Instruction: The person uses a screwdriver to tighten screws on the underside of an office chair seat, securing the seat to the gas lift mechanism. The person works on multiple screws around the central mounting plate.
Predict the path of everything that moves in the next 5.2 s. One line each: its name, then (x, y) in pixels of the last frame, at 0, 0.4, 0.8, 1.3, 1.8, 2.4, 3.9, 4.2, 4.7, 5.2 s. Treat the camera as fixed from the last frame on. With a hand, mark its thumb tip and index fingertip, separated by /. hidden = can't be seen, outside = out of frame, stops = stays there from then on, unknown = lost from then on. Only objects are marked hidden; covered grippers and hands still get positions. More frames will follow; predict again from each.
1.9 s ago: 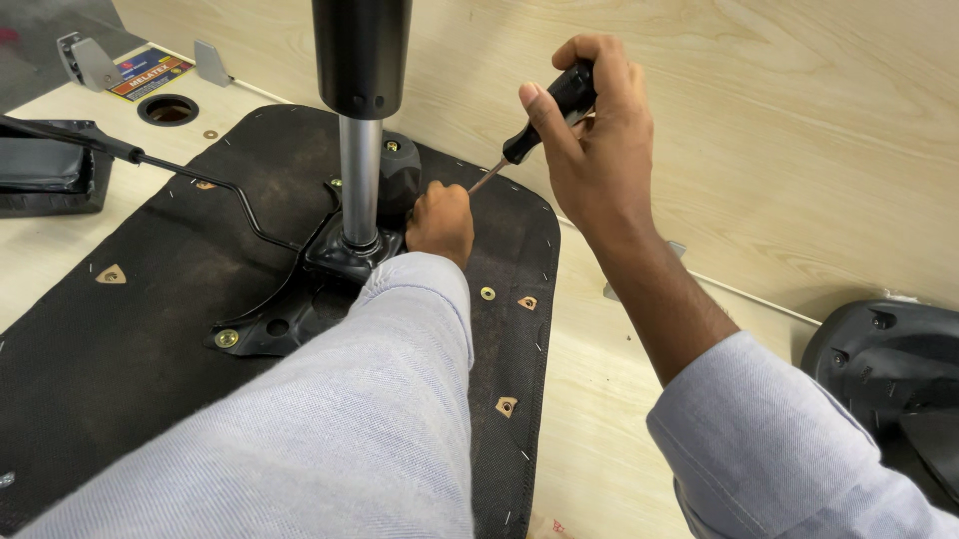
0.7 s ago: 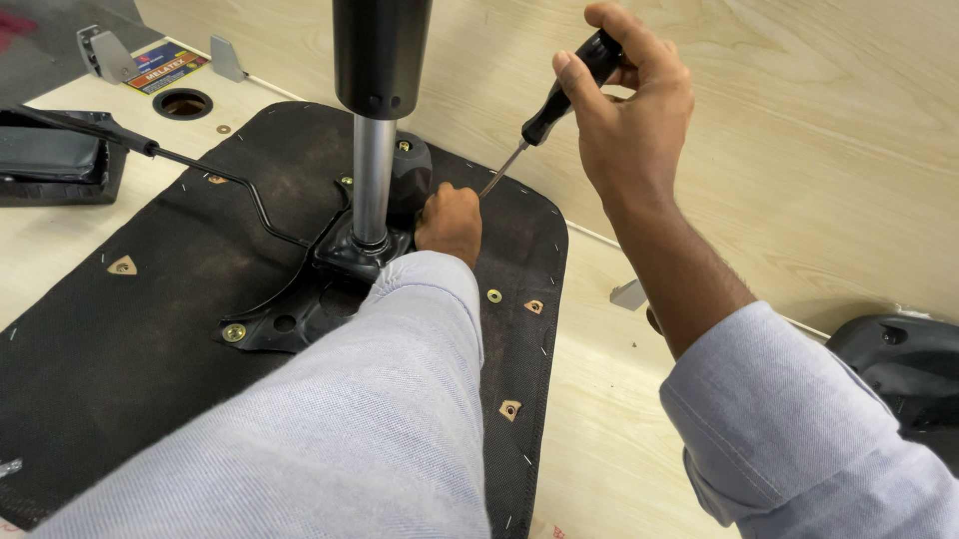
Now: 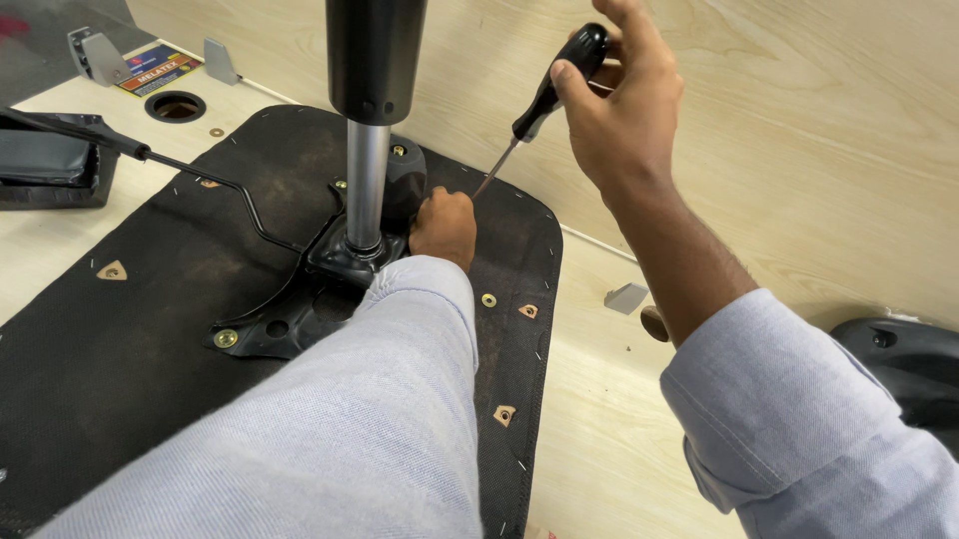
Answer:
black-handled screwdriver: (539, 109) (551, 126) (572, 148) (583, 161) (576, 160) (570, 161) (562, 159) (568, 157) (562, 161) (561, 170)
left hand: (461, 215)/(457, 215) (461, 213)/(453, 208) (469, 213)/(470, 212) (455, 210)/(466, 194) (459, 208)/(469, 198) (446, 217)/(455, 201) (473, 205)/(474, 206) (460, 252)/(442, 183) (463, 257)/(427, 179) (465, 258)/(420, 181)
right hand: (561, 72)/(585, 14) (573, 101)/(597, 39) (591, 133)/(621, 75) (610, 147)/(639, 101) (599, 142)/(627, 95) (593, 148)/(623, 101) (575, 137)/(621, 71) (582, 137)/(631, 87) (584, 143)/(628, 84) (588, 153)/(628, 88)

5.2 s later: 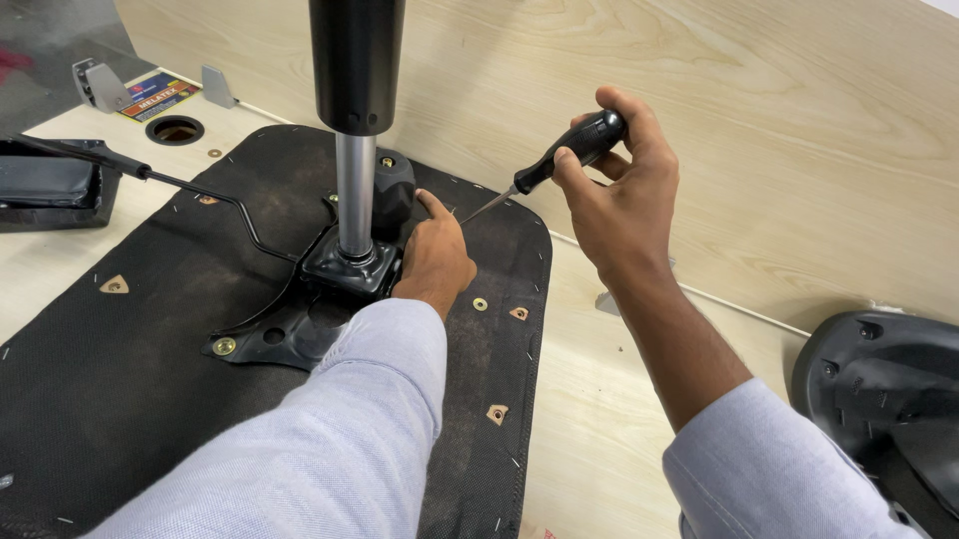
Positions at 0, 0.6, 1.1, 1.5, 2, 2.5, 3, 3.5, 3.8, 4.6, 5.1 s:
black-handled screwdriver: (541, 171) (541, 172) (525, 165) (526, 164) (539, 159) (535, 161) (534, 161) (519, 154) (516, 148) (504, 154) (507, 153)
left hand: (458, 261)/(412, 189) (457, 263)/(414, 193) (459, 263)/(412, 192) (460, 262)/(411, 191) (461, 261)/(419, 184) (461, 259)/(411, 186) (444, 229)/(446, 225) stops
right hand: (565, 153)/(600, 92) (566, 158)/(597, 95) (540, 140)/(582, 81) (540, 136)/(572, 81) (564, 127)/(592, 72) (564, 141)/(585, 78) (565, 139)/(591, 69) (539, 126)/(567, 59) (531, 114)/(560, 48) (509, 125)/(537, 64) (509, 122)/(533, 65)

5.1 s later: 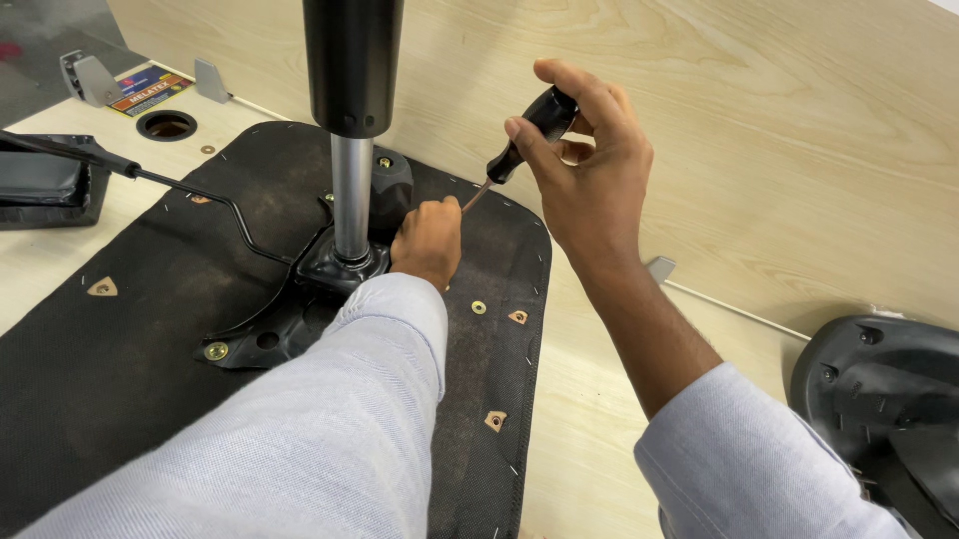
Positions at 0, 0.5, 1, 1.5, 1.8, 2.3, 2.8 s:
black-handled screwdriver: (509, 157) (508, 163) (515, 156) (516, 168) (534, 171) (552, 179) (572, 192)
left hand: (448, 228)/(443, 220) (446, 228)/(442, 224) (444, 233)/(440, 229) (449, 225)/(451, 227) (447, 236)/(453, 235) (455, 219)/(457, 219) (444, 218)/(462, 201)
right hand: (512, 126)/(537, 68) (516, 130)/(541, 71) (528, 120)/(560, 54) (527, 133)/(550, 78) (554, 137)/(578, 96) (579, 146)/(601, 114) (606, 166)/(627, 140)

